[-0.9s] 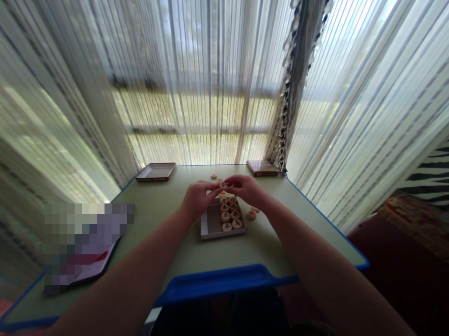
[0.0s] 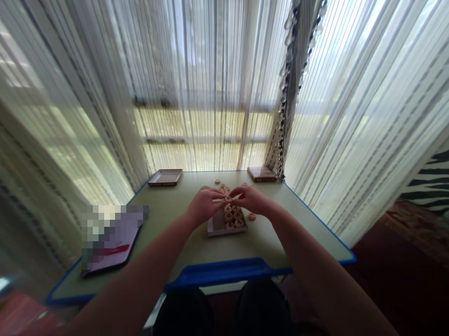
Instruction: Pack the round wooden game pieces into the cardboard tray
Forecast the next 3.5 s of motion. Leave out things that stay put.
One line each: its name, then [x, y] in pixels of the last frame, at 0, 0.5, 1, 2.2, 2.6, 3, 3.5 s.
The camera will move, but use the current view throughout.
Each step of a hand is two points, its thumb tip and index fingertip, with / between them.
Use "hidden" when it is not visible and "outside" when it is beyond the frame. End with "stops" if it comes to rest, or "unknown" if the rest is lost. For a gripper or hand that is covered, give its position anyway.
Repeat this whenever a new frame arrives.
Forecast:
round wooden game piece: [228, 199] [230, 220] [231, 222] stops
left hand: [228, 204]/[229, 199] [230, 225]/[231, 220] [231, 229]/[232, 222] [227, 229]/[229, 227] stops
right hand: [229, 203]/[228, 199] [234, 227]/[233, 219] [233, 229]/[233, 221] stops

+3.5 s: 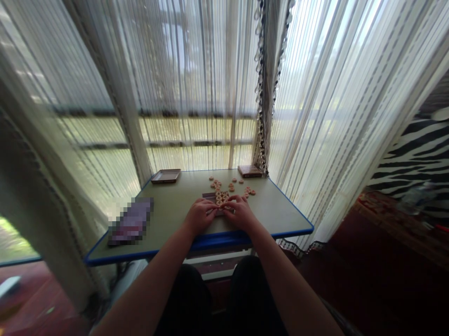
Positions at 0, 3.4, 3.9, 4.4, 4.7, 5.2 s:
left hand: [217, 210]/[220, 209] [204, 184]/[207, 182] [211, 178]/[215, 183] [210, 178]/[215, 185] [211, 180]/[214, 183] [206, 181]/[204, 184]
right hand: [224, 211]/[221, 207] [246, 192]/[246, 191] unknown

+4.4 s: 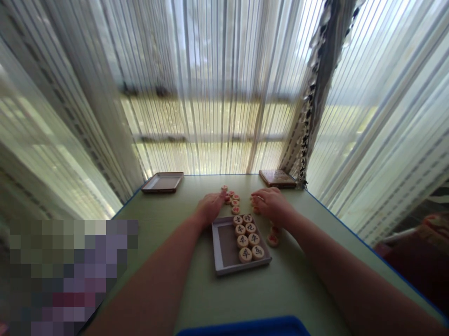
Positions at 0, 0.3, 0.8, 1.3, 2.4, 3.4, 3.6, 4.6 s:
left hand: [224, 191]/[230, 199] [225, 194]/[229, 197] [218, 196]/[214, 198] unknown
right hand: [254, 196]/[251, 196] [267, 195]/[264, 192] [275, 200]/[279, 205] [272, 209]/[273, 211] [270, 211]/[267, 209] [277, 240]/[269, 212] [273, 235]/[266, 206] [254, 203]/[251, 194]

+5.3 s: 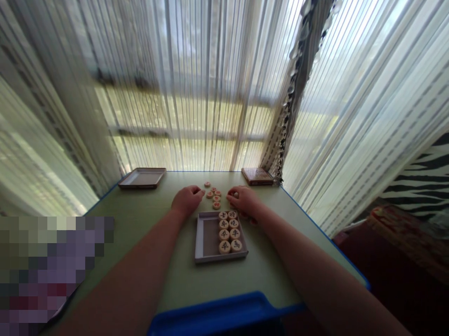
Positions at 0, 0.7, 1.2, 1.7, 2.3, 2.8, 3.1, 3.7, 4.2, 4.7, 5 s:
round wooden game piece with red character: [229, 197] [211, 208] [215, 199] [217, 198] [215, 198] [204, 190] [212, 194] [216, 197] [217, 197] [218, 196] [213, 199]
left hand: [203, 191]/[201, 196] [200, 191]/[200, 197] [217, 207]/[219, 196] [219, 204]/[218, 195] [217, 204]/[212, 197] [209, 196]/[203, 190] [213, 201]/[210, 193] [220, 204]/[217, 192] [219, 202]/[219, 194] [221, 203]/[220, 193] [206, 195]/[206, 190]
right hand: [228, 196]/[227, 195] [216, 211]/[213, 209] [218, 203]/[218, 193] [219, 201]/[224, 197] [221, 201]/[219, 197] [225, 197]/[222, 196] [221, 201]/[217, 196] [218, 202]/[216, 197] [218, 201]/[217, 196] [217, 201]/[215, 195] [213, 204]/[213, 198]

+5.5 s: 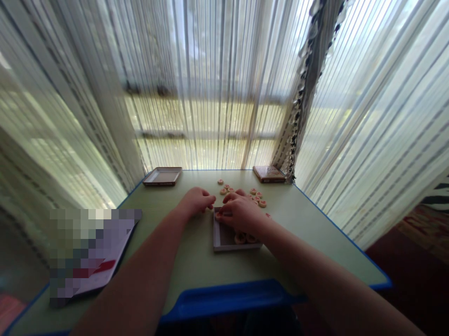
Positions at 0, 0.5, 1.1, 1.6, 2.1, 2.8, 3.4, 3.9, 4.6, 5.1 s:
round wooden game piece with red character: hidden hidden hidden hidden [246, 197] [221, 216] [220, 220] stops
left hand: [216, 199]/[213, 206] [215, 197]/[212, 206] [217, 199]/[213, 208] [218, 196]/[215, 208] [217, 198]/[215, 208] [215, 193]/[213, 196] [214, 196]/[213, 201] [218, 189]/[216, 198] [224, 189]/[229, 199] [219, 187]/[225, 196]
right hand: [218, 217]/[219, 214] [220, 213]/[219, 212] [219, 213]/[219, 210] [231, 193]/[230, 191] [244, 196]/[245, 196] [222, 219]/[222, 217] [219, 223]/[221, 222] [255, 185]/[249, 181] [254, 195]/[254, 193] [261, 220]/[256, 201]

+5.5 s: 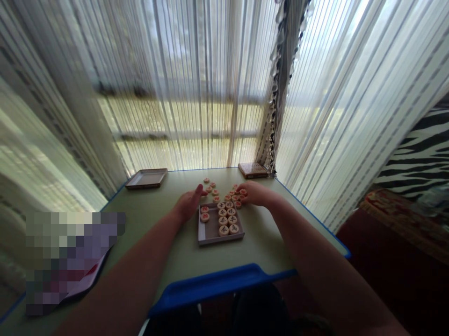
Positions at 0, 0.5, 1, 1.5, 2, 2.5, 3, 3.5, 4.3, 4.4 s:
round wooden game piece: hidden hidden hidden hidden [205, 190] [202, 190] [201, 191] [209, 200] [207, 193] [206, 193]
left hand: [202, 185]/[208, 195] [202, 184]/[208, 195] [198, 179]/[205, 182] [209, 183]/[214, 186] [200, 193]/[208, 189] [201, 190]/[205, 187] [195, 192]/[202, 189] [215, 203]/[215, 203] [209, 192]/[211, 192] [207, 190]/[209, 190]
right hand: [242, 201]/[236, 193] [239, 194]/[238, 188] [230, 190]/[229, 184] [229, 187]/[226, 183] [233, 188]/[227, 184] [222, 195]/[216, 195] [223, 195]/[218, 192] [221, 197]/[219, 195] [221, 196]/[222, 194] [222, 196]/[223, 194]

